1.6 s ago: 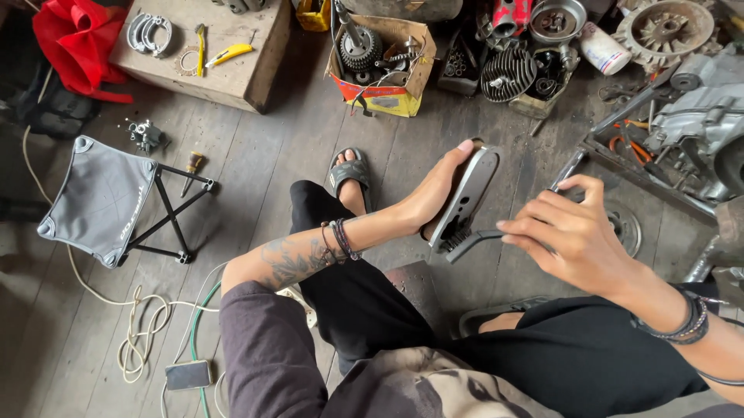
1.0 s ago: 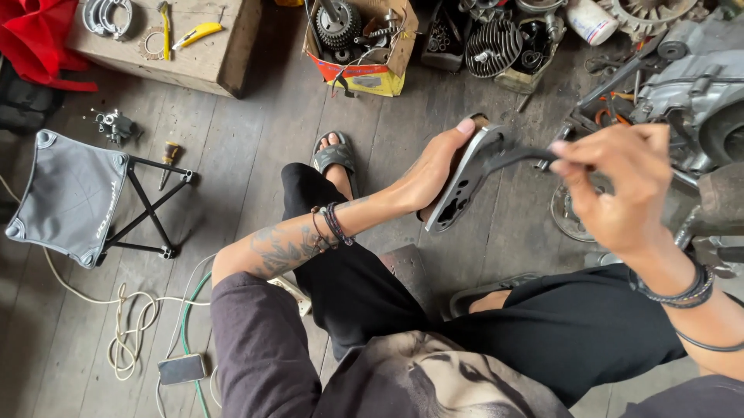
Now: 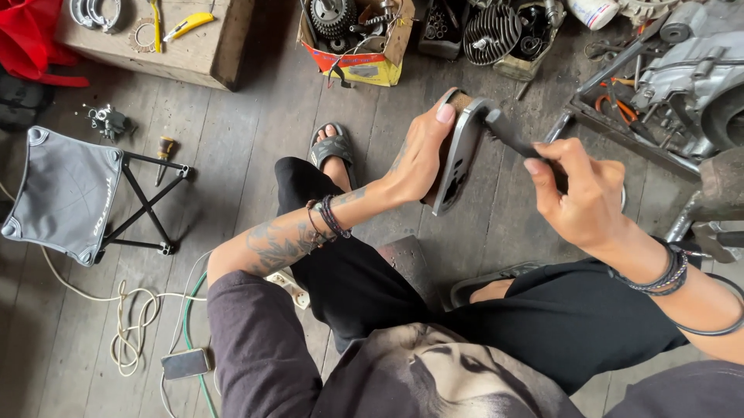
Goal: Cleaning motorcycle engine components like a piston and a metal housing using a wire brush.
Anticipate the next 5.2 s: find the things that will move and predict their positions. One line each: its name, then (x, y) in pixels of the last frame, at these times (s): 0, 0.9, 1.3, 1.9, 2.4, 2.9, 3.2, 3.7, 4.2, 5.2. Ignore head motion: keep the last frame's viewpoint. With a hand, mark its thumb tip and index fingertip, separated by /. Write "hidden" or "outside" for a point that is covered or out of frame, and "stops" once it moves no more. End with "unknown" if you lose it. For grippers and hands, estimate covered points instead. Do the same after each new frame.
oval metal air filter: (456, 153) (457, 166) (451, 175) (459, 171) (497, 140) (534, 153) (572, 156) (633, 163) (722, 227) (712, 228)
black-handled wire brush: (529, 151) (525, 153) (525, 162) (528, 158) (517, 195) (590, 208) (585, 254) (645, 277) (678, 287) outside
left hand: (446, 107)/(473, 124) (453, 108)/(481, 142) (463, 126)/(466, 160) (457, 112)/(472, 151) (498, 90)/(521, 91) (542, 79)/(585, 127) (592, 75)/(643, 144) (667, 77)/(686, 137) outside outside/(734, 233)
right hand: (532, 159)/(540, 152) (521, 167)/(533, 159) (534, 170)/(549, 163) (521, 175)/(531, 166) (541, 199)/(544, 190) (600, 220)/(608, 212) (582, 259)/(605, 264) (619, 273)/(643, 298) (682, 267)/(724, 279) (735, 265)/outside

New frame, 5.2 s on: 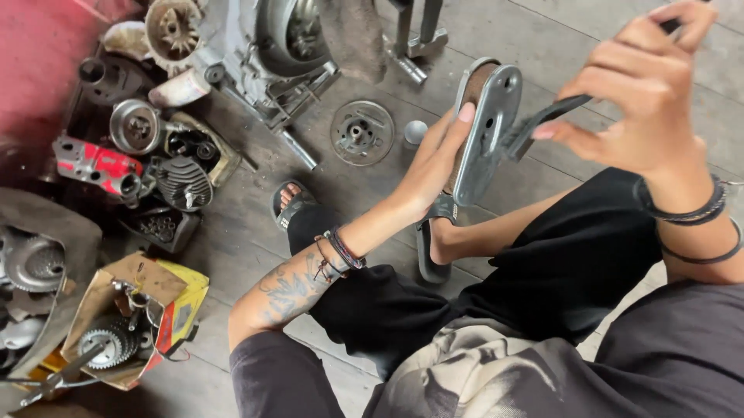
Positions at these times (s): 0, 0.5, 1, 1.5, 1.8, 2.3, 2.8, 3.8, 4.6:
oval metal air filter: (485, 131) (475, 128) (466, 114) (485, 114) (491, 132) (516, 134) (535, 134) (527, 169) (501, 166)
black-handled wire brush: (570, 104) (517, 144) (512, 148) (530, 140) (522, 165) (559, 188) (587, 169) (535, 229) (592, 151)
left hand: (467, 113)/(493, 110) (462, 99)/(482, 116) (448, 89)/(472, 105) (461, 101)/(491, 105) (470, 105)/(514, 116) (497, 100)/(525, 133) (523, 101)/(542, 118) (509, 145)/(530, 145) (481, 135)/(502, 151)
right hand: (516, 125)/(568, 108) (481, 146)/(530, 126) (473, 161)/(520, 137) (553, 144)/(557, 132) (532, 174)/(550, 177) (575, 196)/(580, 197) (609, 173)/(599, 161) (559, 210)/(566, 207) (608, 161)/(614, 151)

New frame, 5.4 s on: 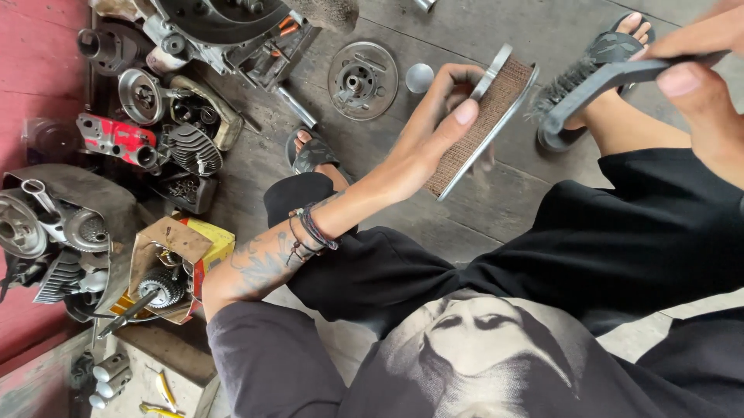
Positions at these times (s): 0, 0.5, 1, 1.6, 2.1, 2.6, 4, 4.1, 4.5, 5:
oval metal air filter: (486, 123) (491, 130) (480, 112) (477, 109) (481, 120) (467, 130) (490, 117) (486, 120) (489, 128) (482, 123)
black-handled wire brush: (634, 72) (596, 100) (589, 83) (567, 108) (534, 161) (614, 45) (556, 112) (623, 27) (556, 134) (653, 58)
left hand: (467, 105)/(485, 74) (489, 100)/(510, 73) (468, 77)/(499, 52) (462, 74)/(492, 48) (469, 82)/(495, 68) (463, 94)/(488, 87) (493, 93)/(507, 65) (493, 94)/(506, 67) (494, 101)/(509, 76) (489, 103)/(509, 64)
right hand: (675, 75)/(661, 50) (555, 135)/(597, 116) (535, 110)/(607, 96) (520, 155)/(585, 120) (492, 166)/(567, 137) (558, 101)/(613, 64) (525, 149)/(586, 104) (563, 93)/(639, 46) (510, 152)/(576, 109) (649, 81)/(699, 24)

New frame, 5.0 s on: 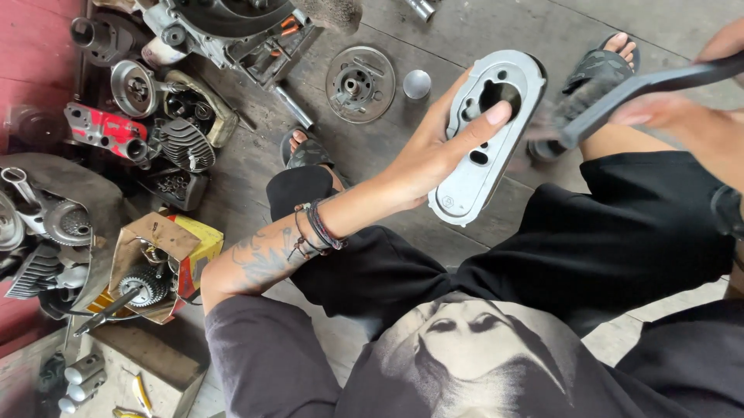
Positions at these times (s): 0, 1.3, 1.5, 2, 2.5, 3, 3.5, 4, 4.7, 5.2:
oval metal air filter: (488, 137) (498, 118) (482, 109) (467, 95) (488, 108) (492, 120) (473, 113) (505, 136) (510, 137) (529, 4)
black-handled wire brush: (645, 84) (526, 163) (573, 100) (518, 147) (547, 138) (583, 106) (546, 144) (602, 100) (625, 88) outside
left hand: (499, 118)/(515, 81) (493, 108)/(516, 34) (472, 101)/(489, 15) (438, 64)/(478, 67) (461, 77)/(504, 80) (475, 93)/(485, 44) (449, 94)/(451, 44) (490, 150)/(492, 78) (503, 167)/(500, 78) outside
right hand: (640, 105)/(688, 55) (470, 174)/(526, 141) (530, 127)/(600, 89) (459, 188)/(519, 145) (490, 174)/(566, 133) (540, 131)/(615, 96) (483, 166)/(569, 134) (568, 116)/(634, 87) (581, 86)/(647, 81) outside

